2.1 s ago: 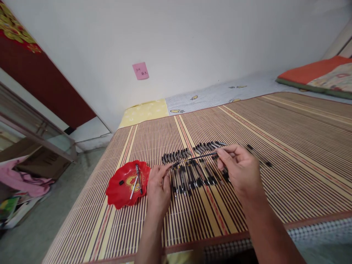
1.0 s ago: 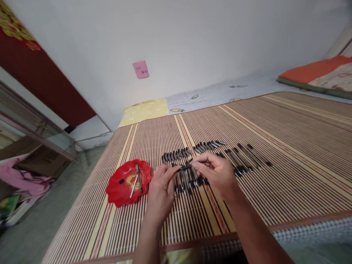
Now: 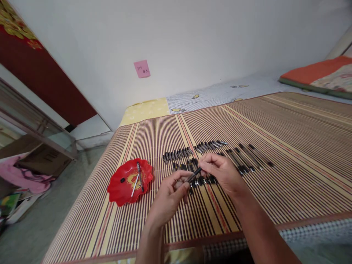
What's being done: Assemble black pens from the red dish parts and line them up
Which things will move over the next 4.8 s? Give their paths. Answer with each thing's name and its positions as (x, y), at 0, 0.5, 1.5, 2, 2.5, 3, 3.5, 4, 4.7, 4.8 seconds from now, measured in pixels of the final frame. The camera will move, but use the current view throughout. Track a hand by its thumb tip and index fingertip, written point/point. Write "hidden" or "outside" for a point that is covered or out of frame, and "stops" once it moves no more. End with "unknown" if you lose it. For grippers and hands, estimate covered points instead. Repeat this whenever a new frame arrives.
clear pen with black grip: (189, 179) (189, 176) (168, 167) (143, 168) (136, 171) (167, 178) (172, 181) (175, 181) (180, 181) (179, 182)
clear and black pen cap: hidden hidden (164, 187) (164, 187) (162, 185) (183, 149) (178, 152) (181, 154) (186, 152) (185, 152)
left hand: (192, 184)/(195, 177) (192, 181)/(193, 175) (161, 167)/(159, 165) (143, 165)/(143, 166) (135, 168)/(137, 165) (169, 176)/(173, 173) (173, 179)/(180, 178) (175, 178)/(185, 178) (179, 179)/(191, 179) (179, 179)/(190, 179)
right hand: (199, 163)/(203, 169) (198, 161)/(199, 163) (188, 160)/(191, 170) (170, 166)/(166, 174) (164, 182)/(162, 185) (182, 151)/(184, 143) (177, 155)/(178, 143) (180, 154)/(180, 145) (184, 152)/(185, 144) (184, 152)/(185, 143)

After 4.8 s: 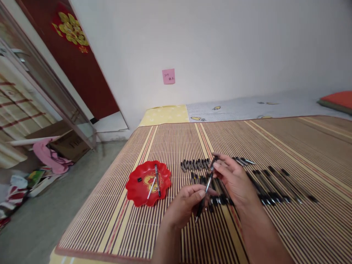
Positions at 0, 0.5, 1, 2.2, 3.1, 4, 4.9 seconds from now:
clear pen with black grip: (205, 194) (202, 192) (163, 172) (161, 171) (159, 172) (157, 173) (162, 172)
clear and black pen cap: (213, 163) (210, 164) (205, 162) (190, 166) (189, 167) (189, 168) (192, 165)
left hand: (207, 190)/(217, 193) (203, 187)/(214, 189) (164, 169)/(162, 170) (162, 168)/(158, 170) (160, 168)/(157, 172) (159, 169)/(156, 171) (162, 169)/(160, 172)
right hand: (214, 163)/(213, 153) (210, 164)/(208, 155) (207, 161)/(209, 158) (194, 167)/(193, 163) (194, 167)/(193, 164) (194, 166)/(191, 164) (198, 166)/(196, 163)

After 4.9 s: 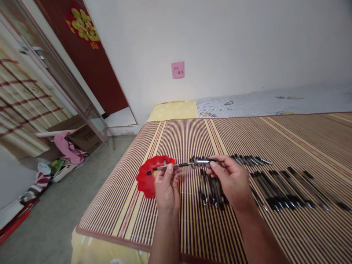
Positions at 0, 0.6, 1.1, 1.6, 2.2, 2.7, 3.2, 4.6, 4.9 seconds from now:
clear pen with black grip: (172, 166) (178, 168) (198, 171) (202, 175) (165, 174) (168, 168) (173, 169) (182, 165) (182, 165)
clear and black pen cap: (203, 161) (193, 166) (211, 165) (202, 157) (165, 165) (167, 157) (172, 157) stops
left hand: (172, 163)/(169, 166) (181, 165)/(178, 166) (193, 173)/(192, 171) (199, 180)/(198, 178) (166, 178)/(165, 177) (167, 172)/(163, 166) (167, 170)/(167, 165) (200, 187)/(200, 185) (202, 183)/(200, 182)
right hand: (210, 162)/(208, 159) (202, 165)/(199, 162) (217, 159)/(215, 158) (215, 160)/(210, 156) (209, 163)/(206, 162) (211, 163)/(206, 162) (214, 163)/(210, 161) (222, 162)/(219, 162) (224, 162)/(219, 163)

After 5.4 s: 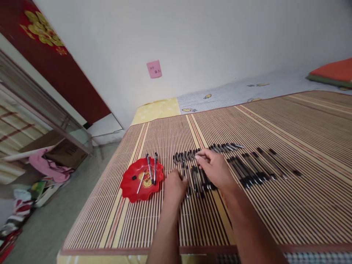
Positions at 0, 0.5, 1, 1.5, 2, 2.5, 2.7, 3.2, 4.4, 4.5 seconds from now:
clear pen with black grip: (183, 176) (172, 167) (168, 172) (175, 178) (175, 174) (146, 170) (141, 171) (137, 173) stops
thin black ink refill: hidden (180, 190) (180, 190) (180, 190) (179, 175) (159, 173) (156, 173) (154, 172) (161, 170) (161, 170)
left hand: (183, 179)/(183, 178) (174, 171)/(173, 174) (171, 179)/(171, 178) (178, 185)/(175, 185) (180, 180)/(177, 183) (158, 167)/(156, 177) (153, 166)/(151, 179) (151, 168)/(149, 178) (154, 168)/(152, 170) (155, 168)/(152, 170)
right hand: (197, 156)/(195, 158) (193, 170)/(192, 173) (191, 197)/(189, 193) (194, 191)/(190, 192) (190, 173)/(190, 172) (176, 182)/(175, 180) (172, 184)/(170, 183) (172, 178)/(171, 177) (173, 171)/(171, 169) (173, 171)/(172, 169)

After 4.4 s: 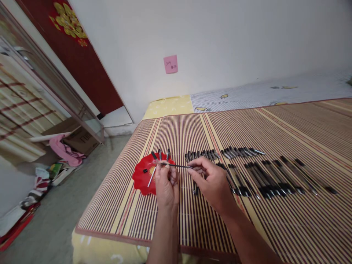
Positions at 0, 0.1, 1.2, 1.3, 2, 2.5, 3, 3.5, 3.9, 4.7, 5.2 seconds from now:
clear pen with black grip: (161, 164) (161, 163) (162, 164) (158, 164) (154, 162) (160, 161) (161, 162) (160, 163) (160, 164) (168, 167) (181, 170)
thin black ink refill: (178, 166) (178, 166) (187, 158) (187, 158) (190, 160) (197, 158) (197, 160) (196, 162) (196, 162) (197, 166) hidden
left hand: (170, 163)/(167, 165) (171, 163)/(167, 164) (159, 159)/(163, 159) (156, 159)/(160, 157) (157, 161)/(157, 156) (162, 164)/(164, 156) (162, 165)/(168, 156) (160, 164)/(166, 157) (160, 165)/(166, 159) (165, 168)/(176, 161) (181, 171)/(183, 165)
right hand: (190, 168)/(188, 167) (190, 168)/(188, 166) (202, 160)/(203, 168) (203, 160)/(204, 169) (205, 162)/(206, 168) (213, 159)/(214, 165) (213, 161)/(214, 168) (212, 162)/(214, 170) (212, 163)/(214, 170) (215, 164)/(215, 169) (198, 168)/(198, 174)

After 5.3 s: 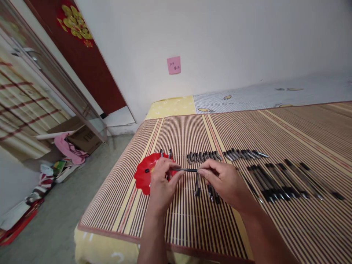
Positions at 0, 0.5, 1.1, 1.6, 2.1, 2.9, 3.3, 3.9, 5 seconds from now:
clear pen with black grip: (182, 169) (176, 167) (182, 167) (176, 165) (179, 165) (179, 165) (179, 165) (175, 164) (165, 165)
left hand: (182, 170)/(180, 167) (168, 161)/(167, 162) (183, 164)/(185, 164) (178, 162)/(177, 164) (186, 164)/(183, 161) (185, 164)/(181, 162) (186, 165)/(182, 162) (180, 163)/(177, 157) (168, 163)/(169, 155)
right hand: (199, 170)/(200, 176) (196, 168)/(198, 176) (200, 161)/(204, 174) (199, 166)/(194, 157) (200, 165)/(203, 175) (200, 161)/(198, 170) (199, 162)/(204, 177) (197, 164)/(199, 176) (191, 162)/(187, 163)

